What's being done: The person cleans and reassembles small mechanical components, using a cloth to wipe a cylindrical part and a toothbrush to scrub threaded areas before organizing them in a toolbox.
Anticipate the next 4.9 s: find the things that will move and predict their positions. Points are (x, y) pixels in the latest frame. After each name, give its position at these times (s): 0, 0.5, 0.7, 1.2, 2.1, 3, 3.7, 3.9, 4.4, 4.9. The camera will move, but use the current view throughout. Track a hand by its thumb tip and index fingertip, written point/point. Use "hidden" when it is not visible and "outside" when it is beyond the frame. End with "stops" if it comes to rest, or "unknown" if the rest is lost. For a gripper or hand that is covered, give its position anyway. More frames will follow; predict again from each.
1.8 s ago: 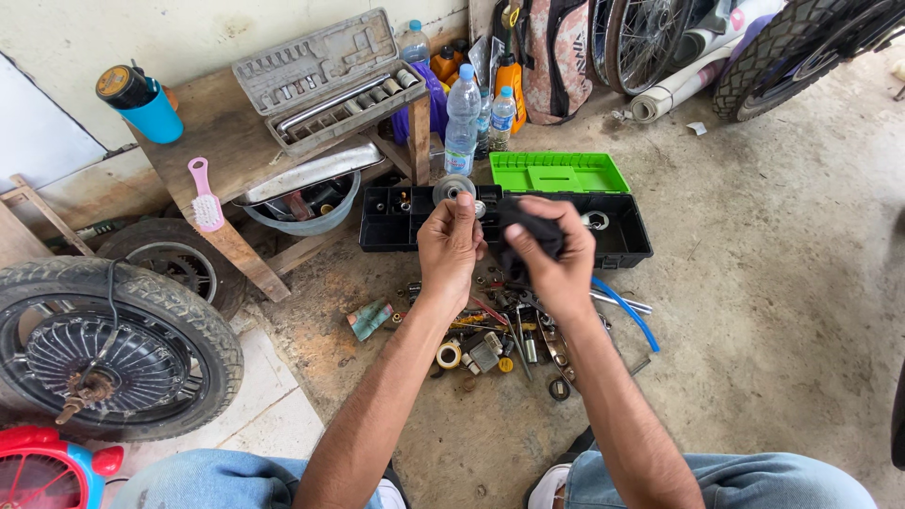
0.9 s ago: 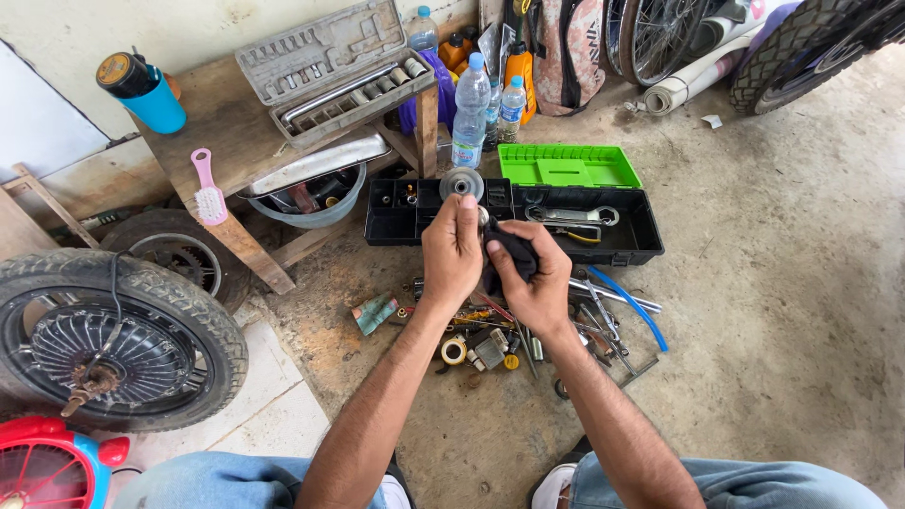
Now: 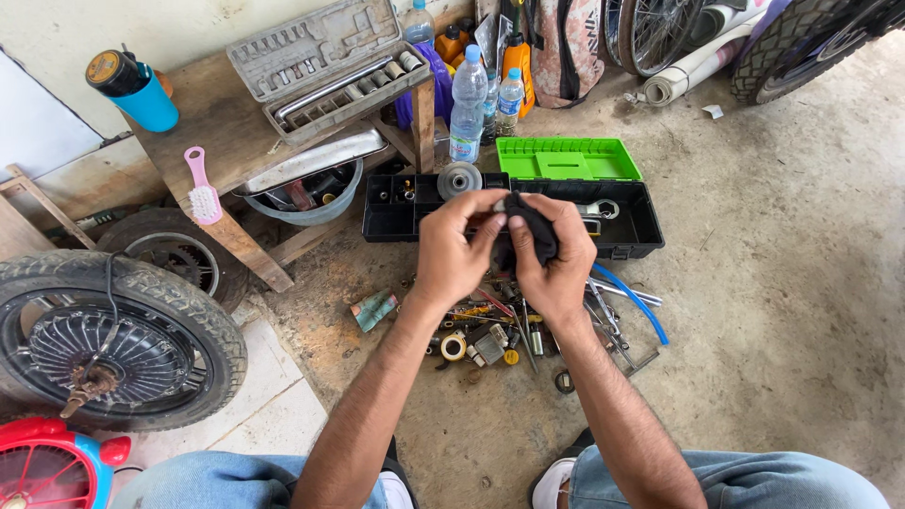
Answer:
black cloth: (529, 232) (551, 224) (523, 243) (535, 228) (521, 238) (524, 231) (524, 300) (518, 300) hidden hidden
small silver cylindrical part: (499, 205) (494, 200) (503, 202) (508, 215) hidden (489, 225) (473, 258) (460, 256) (394, 227) (376, 209)
left hand: (504, 218)/(504, 197) (502, 211)/(500, 189) (503, 215)/(505, 193) (512, 227)/(513, 206) (493, 230)/(509, 201) (493, 237)/(497, 214) (478, 265)/(480, 250) (468, 263)/(464, 248) (401, 231)/(392, 225) (383, 212)/(374, 206)
right hand: (516, 215)/(527, 197) (544, 212)/(554, 196) (514, 231)/(526, 217) (527, 216)/(539, 206) (504, 239)/(515, 221) (512, 233)/(518, 215) (518, 319)/(530, 291) (509, 316)/(523, 294) (443, 252)/(450, 234) (431, 246)/(436, 232)

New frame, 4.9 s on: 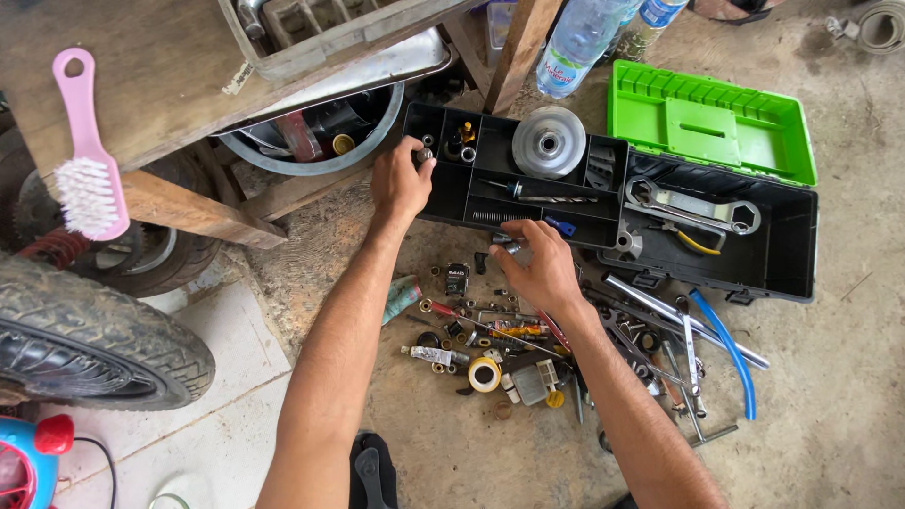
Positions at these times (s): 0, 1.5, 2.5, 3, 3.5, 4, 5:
red-handled toothbrush: (554, 328) (555, 331) (550, 286) (691, 253) (869, 450) outside (690, 480)
hollow threaded metal fitting: (426, 304) hidden (477, 270) (562, 263) (682, 420) outside (709, 491)
left hand: (432, 161)/(421, 149) (414, 306)/(422, 296) (472, 269)/(468, 259) (555, 245)/(563, 226) (648, 337)/(635, 385) (759, 491)/(755, 438) (646, 409)/(713, 373)
right hand: (496, 250)/(507, 226) (560, 315)/(570, 300) (562, 318)/(569, 310) (661, 283)/(646, 291) (741, 452)/(712, 393) (758, 476)/(749, 460) (711, 491)/(660, 448)

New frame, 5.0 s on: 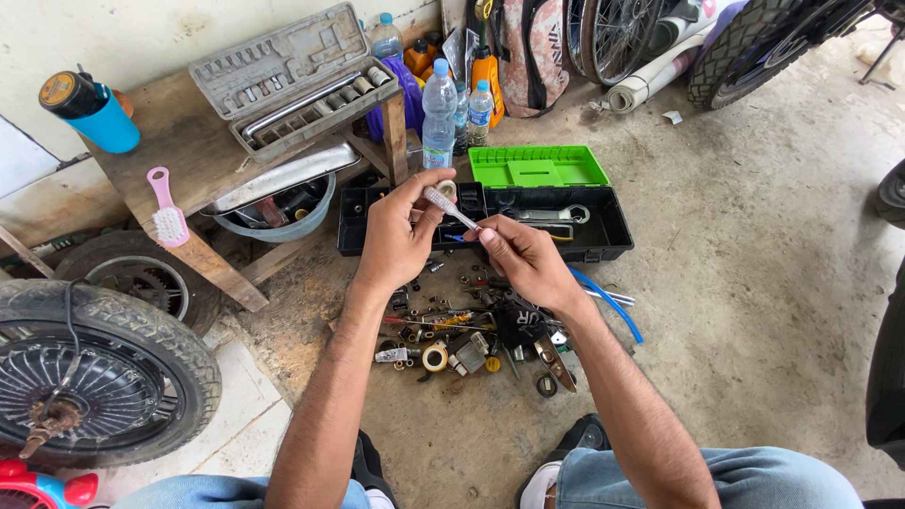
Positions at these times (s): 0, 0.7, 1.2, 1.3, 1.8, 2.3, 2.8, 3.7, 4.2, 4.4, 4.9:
red-handled toothbrush: (465, 221) (494, 206) (492, 210) (506, 196) (530, 190) (548, 174) (519, 181) (491, 218) (513, 206) (496, 216) (498, 197)
hollow threaded metal fitting: (445, 191) (449, 197) (451, 197) (450, 197) (451, 197) (469, 204) (487, 213) (445, 188) (451, 193) (455, 196) (470, 179)
left hand: (446, 207)/(451, 172) (453, 212)/(459, 187) (452, 214)/(457, 187) (454, 214)/(457, 188) (454, 213)/(460, 185) (472, 220)/(475, 187) (491, 228)/(484, 203) (451, 199)/(450, 173) (458, 201)/(456, 181) (463, 204)/(462, 184) (447, 203)/(448, 191)
right hand: (484, 233)/(470, 237) (510, 212)/(515, 228) (508, 218)/(520, 236) (516, 210)/(526, 231) (537, 201)/(540, 224) (551, 191)/(536, 218) (500, 219)/(491, 203) (507, 219)/(509, 249) (526, 212)/(518, 245) (514, 215)/(510, 248) (510, 207)/(499, 246)

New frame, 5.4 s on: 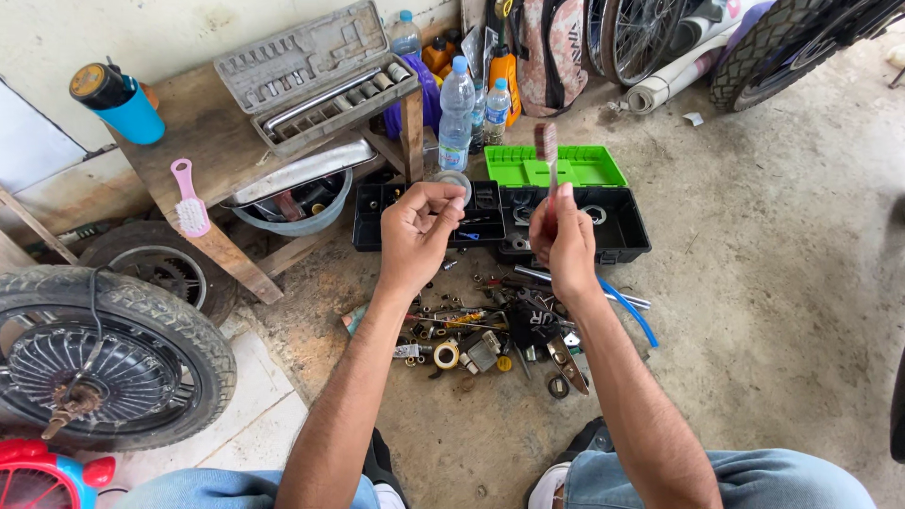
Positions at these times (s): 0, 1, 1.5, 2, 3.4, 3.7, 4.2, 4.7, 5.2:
red-handled toothbrush: (553, 184) (520, 257) (521, 282) (524, 284) (552, 208) (573, 204) (595, 211) (571, 211) (582, 207)
brass valve with red lever: hidden (478, 295) (478, 295) (478, 295) (495, 236) (508, 237) (528, 231) (518, 252) (534, 256)
left hand: (460, 203)/(461, 194) (457, 272)/(456, 270) (472, 294)/(470, 288) (473, 301)/(468, 290) (487, 232)/(499, 230) (498, 234)/(515, 229) (527, 248)/(530, 224) (527, 263)/(521, 244) (533, 258)/(533, 250)
right hand: (570, 189)/(540, 234) (527, 263)/(515, 292) (522, 288)/(511, 312) (524, 292)/(513, 315) (526, 230)/(517, 236) (545, 228)/(532, 239) (557, 219)/(542, 231) (531, 234)/(512, 233) (538, 234)/(520, 236)

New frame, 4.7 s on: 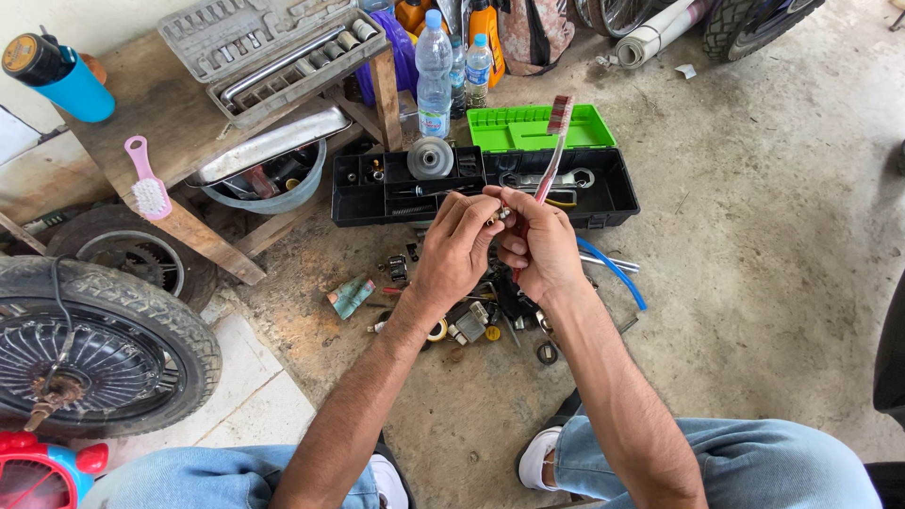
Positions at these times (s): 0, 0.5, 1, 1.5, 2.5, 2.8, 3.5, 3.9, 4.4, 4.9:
red-handled toothbrush: (552, 167) (563, 162) (562, 159) (480, 191) (514, 180) (475, 197) (495, 188) (528, 179) (544, 180) (473, 195)
brass valve with red lever: (501, 213) (517, 217) (510, 211) (449, 170) (425, 158) (445, 168) (440, 168) (468, 183) (477, 172) (452, 160)
left hand: (505, 223)/(499, 203) (511, 217)/(512, 210) (500, 197)/(505, 204) (423, 155)/(454, 169) (392, 142)/(425, 163) (421, 153)/(452, 171) (413, 149)/(444, 168) (444, 159)/(466, 190) (492, 181)/(496, 162) (457, 177)/(450, 152)
right hand: (510, 193)/(491, 193) (518, 193)/(499, 195) (516, 185)/(494, 187) (489, 211)/(478, 237) (524, 192)/(519, 225) (493, 212)/(493, 240) (510, 200)/(505, 228) (491, 207)/(483, 191) (491, 200)/(487, 186) (496, 202)/(491, 223)

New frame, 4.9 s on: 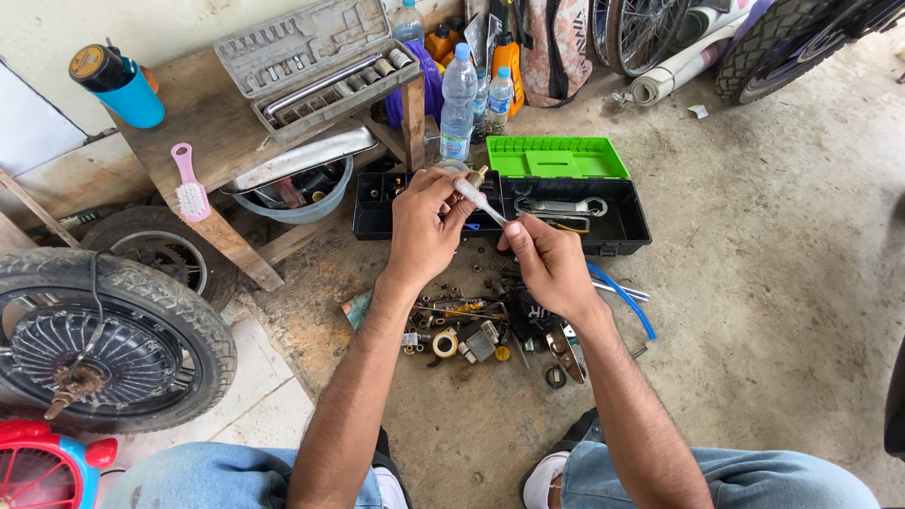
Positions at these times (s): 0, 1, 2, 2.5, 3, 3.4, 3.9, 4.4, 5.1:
red-handled toothbrush: (495, 215) (514, 199) (510, 217) (521, 220) (545, 185) (573, 186) (571, 204) (563, 210) (574, 220)
brass valve with red lever: (474, 181) (474, 186) (479, 182) (487, 187) (507, 215) (513, 233) (512, 222) (518, 221) (522, 212)
left hand: (482, 197)/(475, 174) (490, 195)/(484, 175) (489, 202)/(473, 189) (495, 209)/(477, 198) (508, 238)/(487, 226) (519, 247)/(500, 229) (515, 239)/(502, 225) (511, 210)/(501, 208) (520, 209)/(505, 202)
right hand: (517, 222)/(510, 242) (531, 212)/(521, 246) (527, 221)/(532, 249) (544, 220)/(546, 251) (534, 215)/(510, 202) (527, 223)/(520, 219) (520, 239)/(516, 213) (522, 231)/(523, 211) (522, 223)/(518, 207)

